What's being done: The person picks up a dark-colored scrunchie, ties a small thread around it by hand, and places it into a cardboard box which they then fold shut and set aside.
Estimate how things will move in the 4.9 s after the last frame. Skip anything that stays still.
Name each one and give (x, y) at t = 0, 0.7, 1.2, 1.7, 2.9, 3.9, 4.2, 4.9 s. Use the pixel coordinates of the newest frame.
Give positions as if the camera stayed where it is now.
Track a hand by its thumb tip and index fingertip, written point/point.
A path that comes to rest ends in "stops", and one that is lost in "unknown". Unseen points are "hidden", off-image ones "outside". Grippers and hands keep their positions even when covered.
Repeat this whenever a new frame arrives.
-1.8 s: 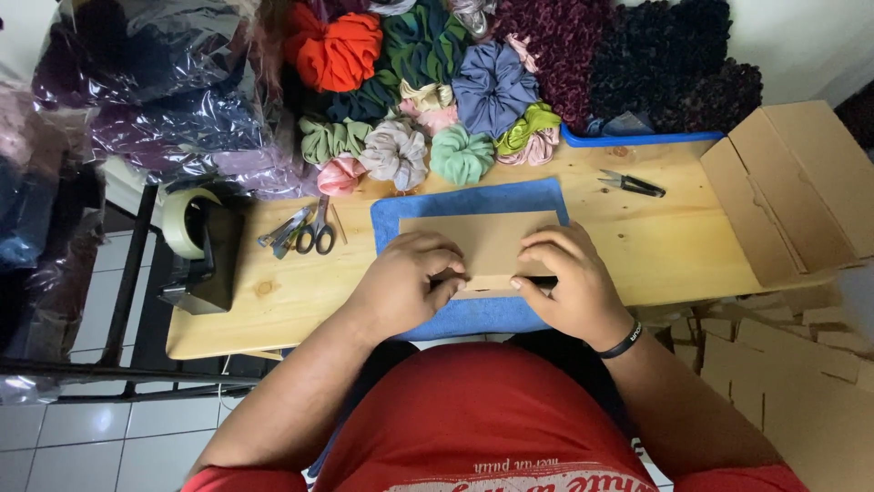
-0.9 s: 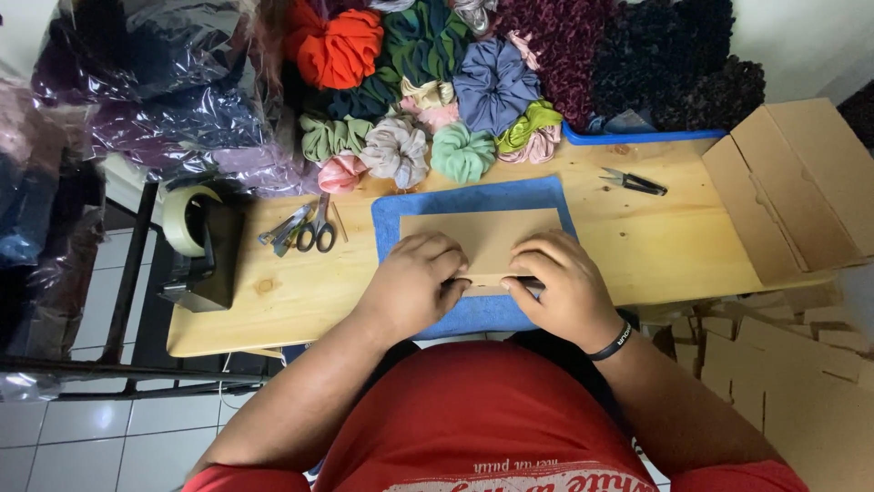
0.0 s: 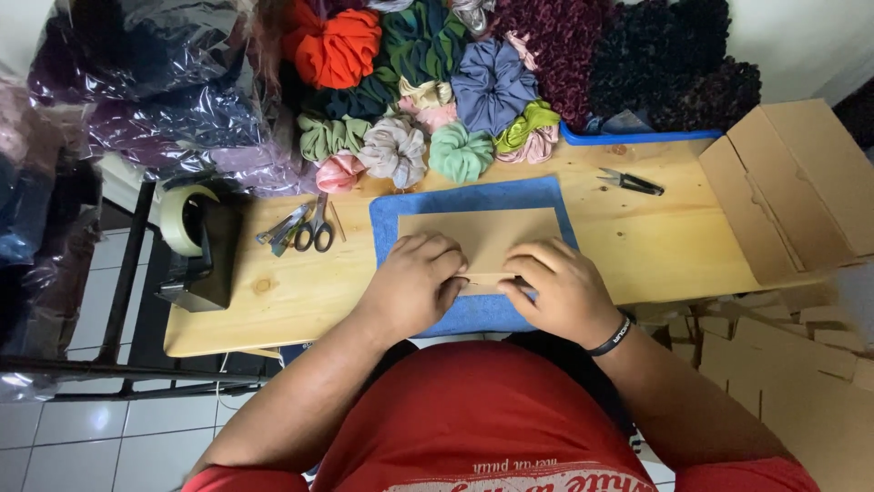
small brown cardboard box: (479, 246) (479, 248) (479, 246) (478, 249) (481, 250) (473, 248) (468, 245) (538, 189)
black thread snips: (632, 182) (632, 182) (632, 182) (632, 182) (632, 182) (436, 299) (338, 225) (366, 242)
left hand: (461, 282)/(454, 273) (458, 274)/(456, 266) (460, 278)/(456, 272) (429, 296)/(424, 237) (441, 290)/(451, 273) (421, 271)/(460, 258) (362, 229)/(370, 231) (378, 244)/(372, 240)
right hand: (506, 275)/(505, 272) (507, 268)/(507, 267) (504, 271)/(506, 279) (531, 282)/(531, 243) (551, 225)/(549, 200) (425, 319)/(420, 286) (486, 289)/(475, 217) (557, 253)/(570, 167)

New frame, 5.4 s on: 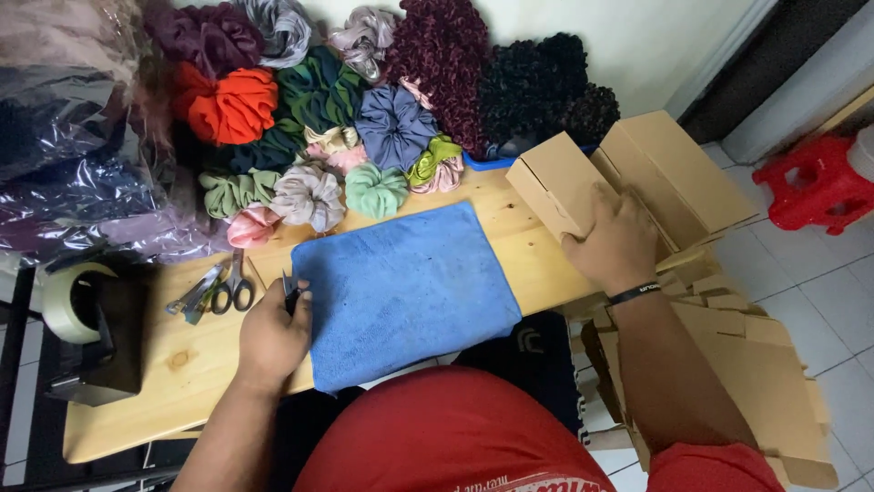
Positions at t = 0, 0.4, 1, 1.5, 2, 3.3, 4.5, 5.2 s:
small brown cardboard box: (574, 195) (586, 209) (590, 204) (593, 204) (593, 211) (594, 208) (602, 212) (602, 212)
black thread snips: (291, 295) (290, 293) (290, 291) (291, 295) (289, 296) (288, 296) (321, 246) (430, 179)
left hand: (305, 294)/(304, 289) (304, 295)/(304, 291) (305, 293)/(304, 289) (306, 294)/(306, 288) (303, 295)/(305, 291) (307, 295)/(307, 292) (329, 252)/(327, 254) (401, 408)/(390, 408)
right hand: (560, 234)/(598, 184) (575, 241)/(601, 203) (581, 231)/(594, 196) (569, 224)/(568, 204) (544, 196)/(546, 161) (548, 176)/(546, 156) (441, 222)/(439, 213) (413, 176)/(418, 191)

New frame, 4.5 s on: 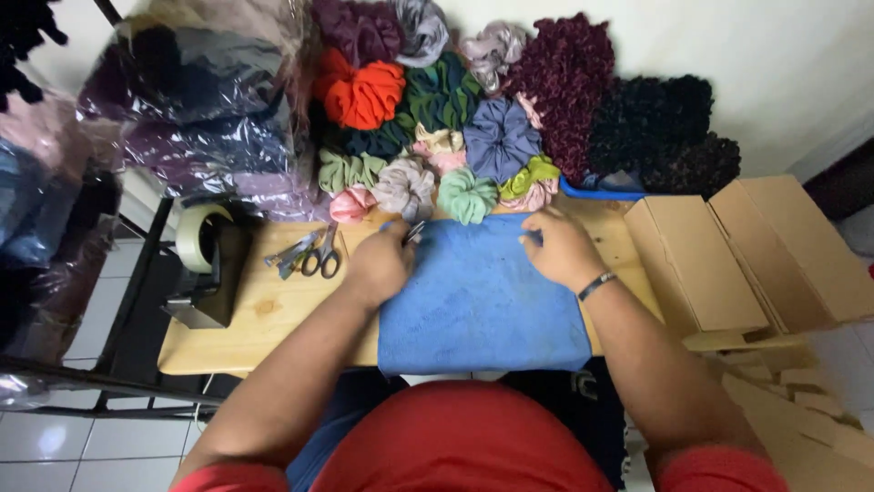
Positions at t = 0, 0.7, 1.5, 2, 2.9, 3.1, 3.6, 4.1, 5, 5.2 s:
black thread snips: (411, 235) (525, 197) (650, 120) (705, 62) (502, 247) (494, 249) (490, 182) (497, 197) (501, 189) (487, 206)
black ruffled scrunchie: (634, 123) (634, 123) (640, 113) (650, 91) (466, 276) (468, 275) (463, 237) (462, 226) stops
left hand: (413, 242)/(409, 244) (452, 408)/(440, 404) (373, 399)/(372, 416) (373, 366)/(381, 353) (449, 290)/(453, 255) (457, 260)/(460, 230) (454, 232)/(454, 209) (454, 242)/(457, 195) (456, 234)/(468, 219) (448, 218)/(457, 222)
right hand: (522, 239)/(522, 230) (508, 189)/(508, 204) (606, 134)/(650, 115) (694, 60)/(689, 63) (481, 256)/(483, 247) (475, 259)/(479, 245) (484, 177)/(476, 194) (483, 192)/(467, 187) (493, 187)/(485, 197) (478, 198)/(476, 211)

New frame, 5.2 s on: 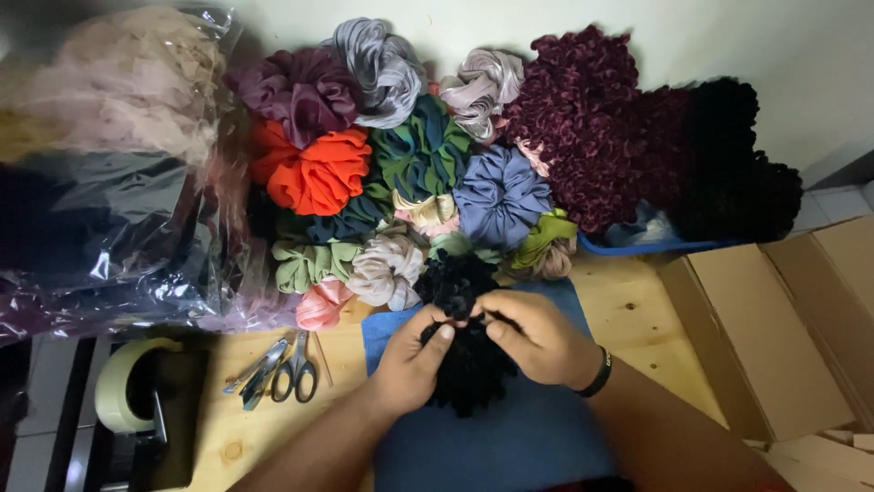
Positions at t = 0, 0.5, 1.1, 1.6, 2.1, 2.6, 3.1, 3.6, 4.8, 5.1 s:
black thread snips: (497, 321) (511, 294) (498, 336) (499, 308) (498, 316) (498, 324) (510, 313) hidden (516, 319) (501, 348)
black ruffled scrunchie: (464, 335) (467, 338) (464, 338) (466, 338) (461, 340) (460, 343) (463, 342) (458, 344) (456, 347) (461, 369)
left hand: (448, 327)/(459, 324) (452, 333)/(464, 313) (462, 335)/(434, 269) (456, 337)/(449, 305) (441, 335)/(447, 321) (443, 338)/(444, 276) (447, 327)/(435, 342) (434, 340)/(450, 306) (451, 330)/(441, 282) (448, 354)/(459, 290)
right hand: (486, 319)/(483, 322) (512, 292)/(485, 281) (488, 339)/(468, 328) (481, 315)/(476, 276) (494, 309)/(490, 325) (483, 330)/(484, 327) (490, 320)/(474, 285) (491, 311)/(478, 328) (507, 328)/(483, 318) (483, 351)/(463, 329)

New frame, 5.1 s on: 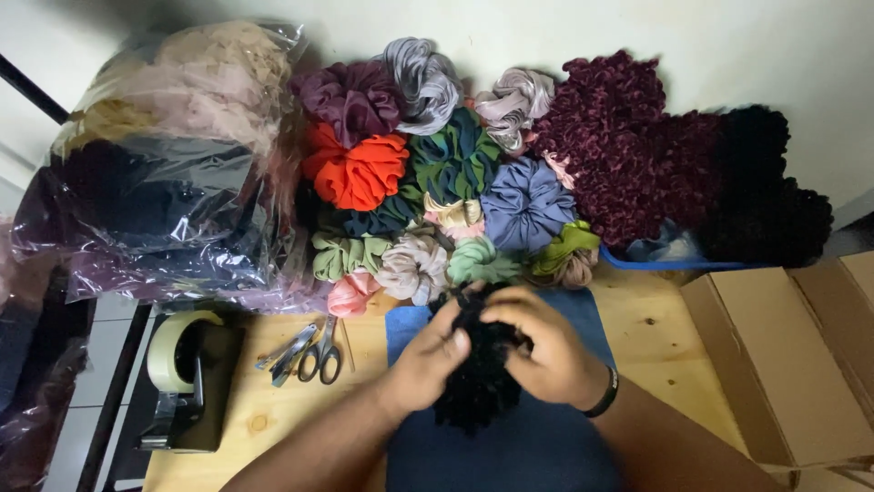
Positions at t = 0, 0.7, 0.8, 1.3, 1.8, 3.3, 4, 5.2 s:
black thread snips: (519, 342) (505, 340) (513, 329) (545, 283) (525, 324) (513, 361) (519, 316) (545, 277)
black ruffled scrunchie: (479, 358) (478, 336) (480, 336) (487, 337) (481, 343) (481, 341) (487, 349) (497, 340)
left hand: (469, 341)/(483, 286) (477, 333)/(454, 270) (483, 341)/(456, 270) (497, 362)/(505, 329) (486, 348)/(472, 284) (467, 339)/(479, 298) (470, 361)/(475, 284) (498, 395)/(493, 298)
right hand: (502, 343)/(484, 322) (505, 336)/(483, 313) (501, 329)/(479, 310) (531, 281)/(518, 260) (509, 320)/(492, 298) (497, 373)/(486, 362) (501, 318)/(496, 312) (538, 282)/(517, 274)

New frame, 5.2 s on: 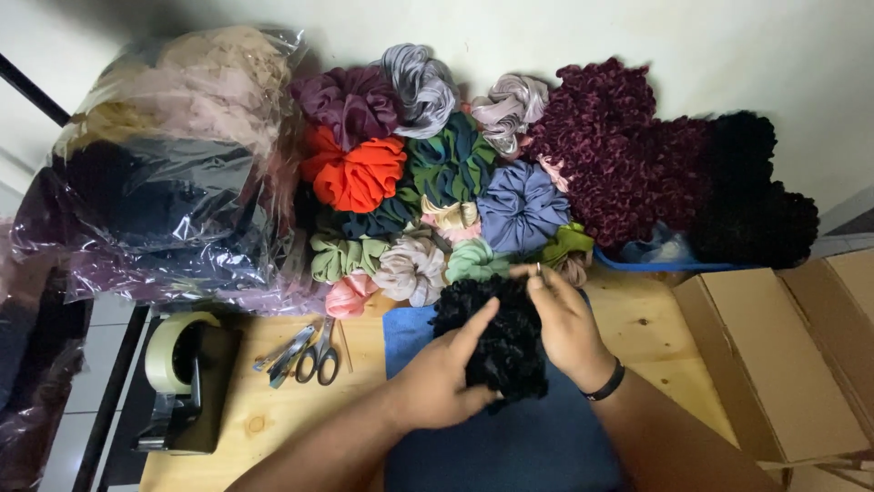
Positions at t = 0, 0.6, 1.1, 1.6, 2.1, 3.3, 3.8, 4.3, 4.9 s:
black thread snips: (541, 277) (526, 299) (514, 329) (512, 313) (510, 300) (513, 314) (517, 277) (509, 268) (492, 290)
black ruffled scrunchie: (494, 339) (487, 334) (482, 335) (477, 326) (477, 325) (475, 332) (475, 316) (478, 305) (473, 302)
left hand: (495, 394)/(490, 298) (494, 385)/(483, 285) (479, 344)/(476, 282) (481, 337)/(467, 279) (485, 372)/(476, 281) (469, 364)/(480, 312) (484, 357)/(483, 285) (487, 303)/(480, 251) (466, 283)/(470, 257)
right hand: (534, 282)/(513, 274) (521, 297)/(494, 289) (494, 331)/(489, 314) (520, 322)/(509, 334) (516, 299)/(497, 285) (496, 319)/(492, 289) (522, 280)/(509, 255) (498, 259)/(484, 232) (490, 282)/(471, 259)

